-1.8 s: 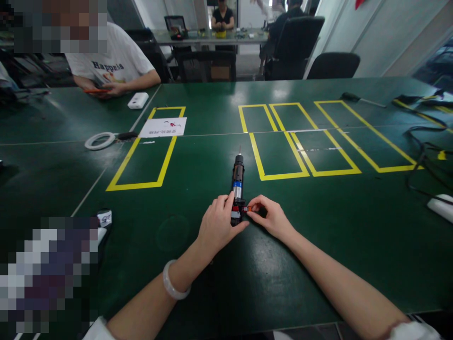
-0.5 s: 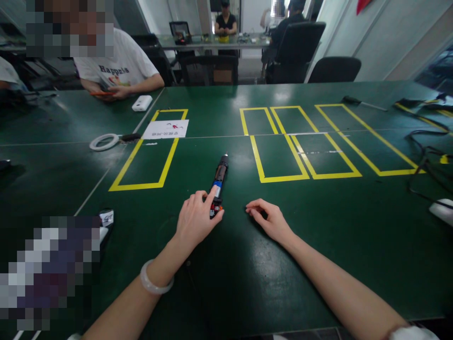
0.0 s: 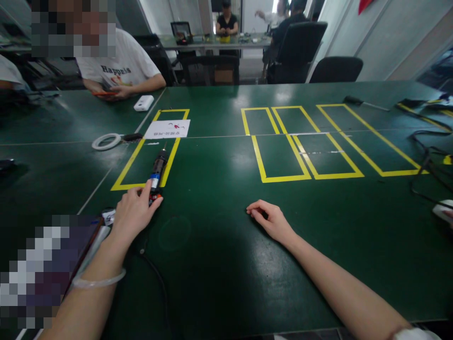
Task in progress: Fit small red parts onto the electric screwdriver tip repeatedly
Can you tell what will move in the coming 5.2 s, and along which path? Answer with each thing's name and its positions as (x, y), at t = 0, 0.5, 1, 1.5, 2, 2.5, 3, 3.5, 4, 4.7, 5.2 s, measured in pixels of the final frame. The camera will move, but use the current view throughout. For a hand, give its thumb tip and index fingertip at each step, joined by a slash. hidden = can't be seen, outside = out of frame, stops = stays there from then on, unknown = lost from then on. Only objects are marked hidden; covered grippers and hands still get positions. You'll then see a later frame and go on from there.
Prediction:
black electric screwdriver with blue label: (156, 176) (145, 173) (145, 174) (145, 174) (145, 174) (145, 174) (145, 174) hidden hidden (240, 186) (241, 187)
small red part with metal end: hidden hidden hidden (241, 218) (244, 215) (244, 214) (243, 214) (243, 214) (242, 213) (247, 206) (247, 208)
left hand: (160, 197)/(151, 181) (150, 195)/(142, 193) (190, 193)/(190, 190) (241, 209)/(243, 209) (245, 215)/(243, 213) (244, 217)/(243, 212) (229, 206)/(230, 195) unknown
right hand: (253, 212)/(247, 212) (253, 212)/(247, 213) (252, 212)/(246, 213) (246, 222)/(244, 216) (246, 220)/(247, 214) (247, 219)/(246, 213) (248, 216)/(246, 212) (247, 217)/(245, 212) (247, 216)/(246, 212) (251, 210)/(250, 205) (254, 209)/(249, 209)

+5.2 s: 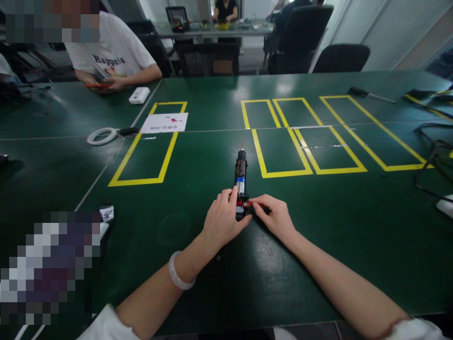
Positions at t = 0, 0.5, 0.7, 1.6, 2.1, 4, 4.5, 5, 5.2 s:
black electric screwdriver with blue label: (241, 183) (237, 180) (216, 177) (142, 170) (141, 172) hidden (213, 179) (241, 184) (242, 183)
left hand: (249, 214)/(239, 188) (239, 205)/(234, 183) (219, 203)/(213, 181) (149, 192)/(141, 191) (224, 200)/(226, 197) unknown
right hand: (254, 205)/(249, 205) (255, 205)/(248, 204) (255, 205)/(249, 205) (254, 207)/(247, 209) (251, 209)/(245, 207) (245, 213)/(244, 208) (248, 208)/(248, 205) stops

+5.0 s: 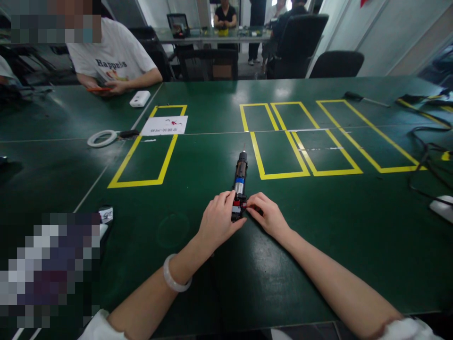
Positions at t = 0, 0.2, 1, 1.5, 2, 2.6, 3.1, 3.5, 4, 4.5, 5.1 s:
black electric screwdriver with blue label: (239, 185) (240, 184) (241, 181) (214, 178) (148, 172) (142, 168) (141, 171) stops
small red part with metal end: (244, 204) (244, 203) (246, 204) hidden hidden hidden (241, 215) (241, 210) stops
left hand: (242, 219)/(237, 193) (242, 219)/(236, 193) (245, 207)/(238, 185) (215, 202)/(210, 181) (153, 191)/(143, 178) (154, 184)/(150, 181) (241, 213)/(241, 210) (237, 204)/(241, 211) (242, 214)/(242, 210) (241, 214)/(241, 209) (155, 191)/(141, 183)
right hand: (249, 209)/(246, 210) (250, 209)/(245, 209) (256, 200)/(254, 201) (256, 200)/(253, 201) (256, 201)/(252, 203) (254, 202)/(251, 203) (243, 220)/(240, 209) (243, 216)/(243, 211) stops

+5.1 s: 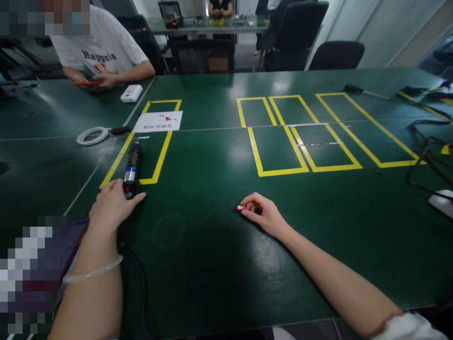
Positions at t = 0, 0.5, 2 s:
black electric screwdriver with blue label: (132, 170) (148, 170) (235, 183)
left hand: (148, 190)/(134, 183) (164, 191)/(152, 181) (244, 215)/(234, 189)

